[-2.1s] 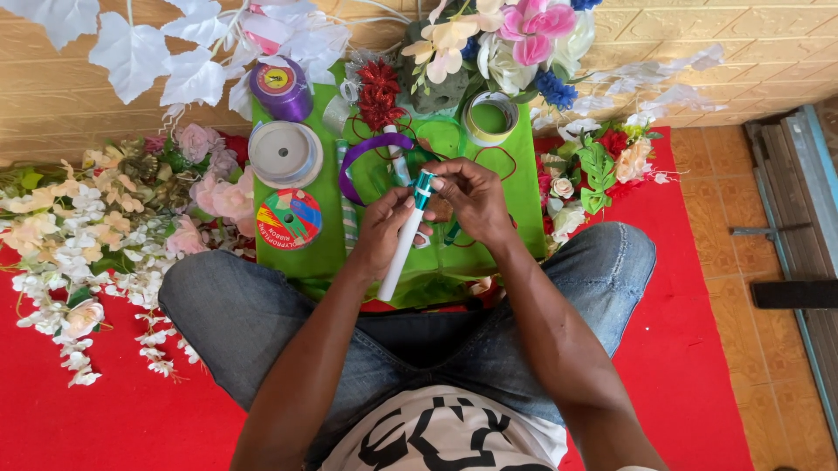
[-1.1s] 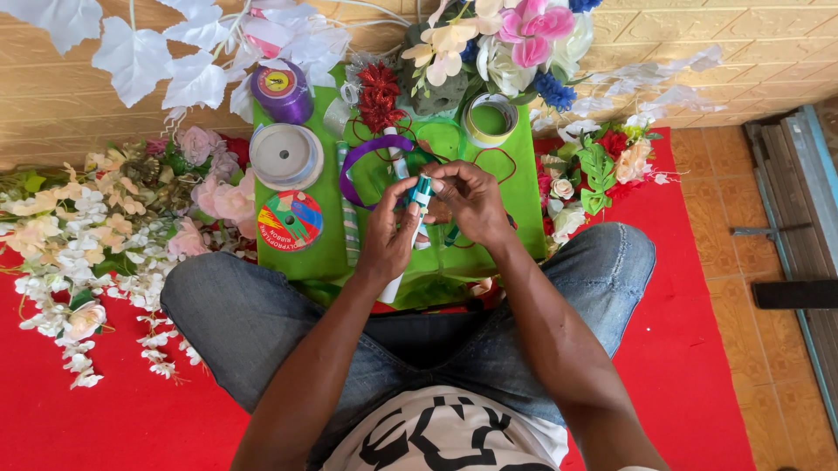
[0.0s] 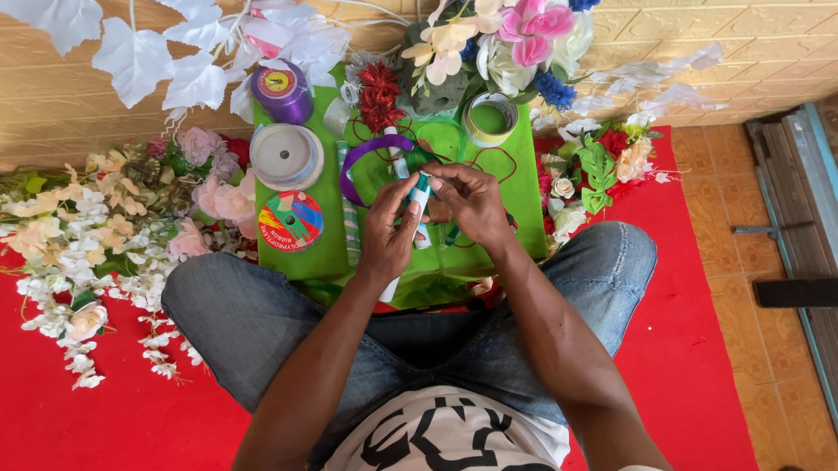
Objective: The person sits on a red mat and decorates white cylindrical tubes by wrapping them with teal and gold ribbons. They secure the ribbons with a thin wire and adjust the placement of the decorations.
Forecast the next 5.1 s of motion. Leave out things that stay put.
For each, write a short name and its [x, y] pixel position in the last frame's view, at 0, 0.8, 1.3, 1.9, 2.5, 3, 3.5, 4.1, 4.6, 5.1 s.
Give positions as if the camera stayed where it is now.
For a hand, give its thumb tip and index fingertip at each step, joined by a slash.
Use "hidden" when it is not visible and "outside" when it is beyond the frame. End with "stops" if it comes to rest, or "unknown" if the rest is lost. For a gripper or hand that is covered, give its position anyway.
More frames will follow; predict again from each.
white cylindrical tube: [405, 242] [405, 251] [398, 241] [404, 236] [406, 238] [408, 239] [420, 219] [417, 214] stops
shiny teal ribbon: [420, 188] [408, 200] [389, 188] [376, 189] [375, 189] [374, 191] [390, 177] [386, 184] stops
left hand: [412, 205]/[416, 175] [405, 197]/[412, 196] [377, 184]/[387, 181] [380, 182]/[375, 181] [382, 185]/[382, 176] [380, 183]/[380, 178] [377, 185]/[380, 169] [392, 189]/[380, 171] [393, 187]/[389, 181] [394, 189]/[391, 186]
right hand: [430, 178]/[425, 167] [424, 186]/[419, 179] [404, 232]/[404, 183] [400, 239]/[399, 181] [403, 240]/[399, 184] [404, 241]/[397, 189] [413, 217]/[411, 172] [412, 221]/[404, 175] stops

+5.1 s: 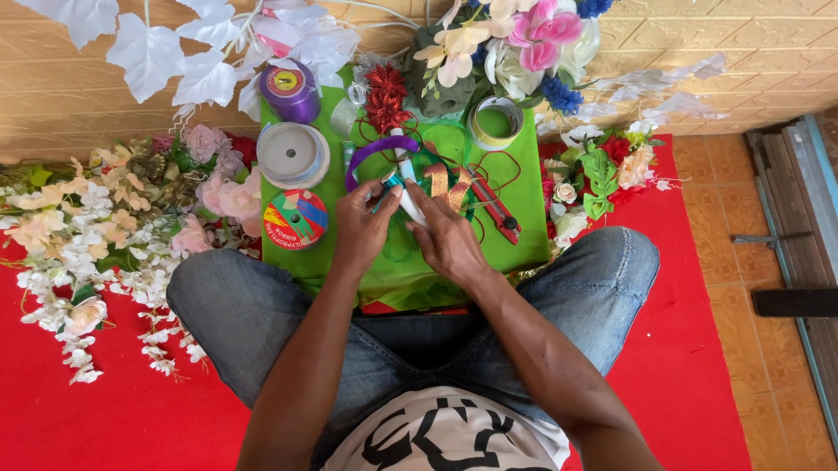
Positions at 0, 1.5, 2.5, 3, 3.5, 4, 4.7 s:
white cylindrical tube: [418, 218] [424, 228] [416, 225] [419, 243] stops
shiny teal ribbon: [388, 187] [401, 192] [389, 189] [404, 191] [406, 194] stops
left hand: [400, 190]/[397, 187] [389, 191]/[393, 186] [396, 186]/[392, 185] [397, 194]/[385, 167] [405, 199]/[404, 170] [411, 205]/[411, 177] [408, 203]/[411, 176]
right hand: [414, 223]/[410, 182] [410, 226]/[407, 188] [404, 229]/[419, 179] [430, 207]/[426, 199] [424, 208]/[418, 206] [427, 209]/[420, 208] [432, 206]/[425, 207]

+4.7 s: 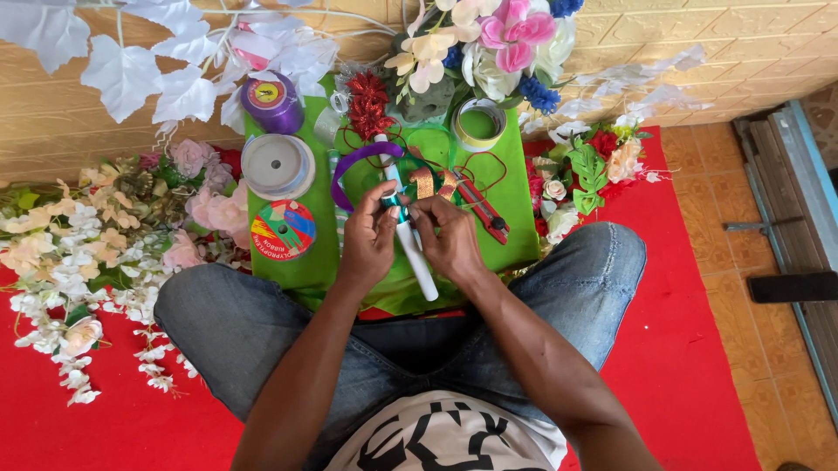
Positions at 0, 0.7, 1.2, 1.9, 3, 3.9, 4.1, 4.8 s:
gold glitter ribbon: [432, 186] [432, 186] [432, 186] [432, 186] [432, 186] [432, 200] [422, 199] [422, 199]
right hand: [418, 212]/[411, 213] [415, 211]/[409, 210] [413, 214]/[405, 215] [415, 220]/[412, 218] [419, 215]/[413, 215] [477, 179]/[472, 181] [518, 168]/[511, 171] [511, 135]/[509, 139]

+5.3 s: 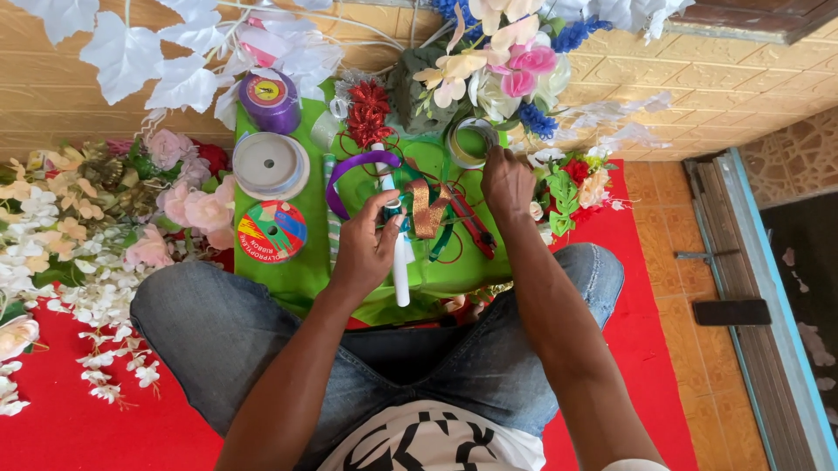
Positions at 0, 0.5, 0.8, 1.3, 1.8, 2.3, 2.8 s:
white cylindrical tube: [398, 254] [398, 255] [395, 254] [395, 253] [407, 258] [406, 242] [399, 232]
shiny teal ribbon: [394, 213] [394, 214] [391, 213] [391, 212] [392, 209] [378, 202] [365, 197]
left hand: [394, 217]/[396, 190] [394, 218]/[396, 191] [392, 218]/[394, 190] [394, 217]/[394, 189] [389, 211]/[390, 187] [372, 202]/[370, 178] [361, 202]/[360, 177]
right hand: [498, 156]/[493, 165] [517, 162]/[508, 170] [518, 184]/[513, 187] [523, 184]/[516, 188] [488, 186]/[483, 184] [398, 250]/[387, 234] [396, 242]/[384, 188]

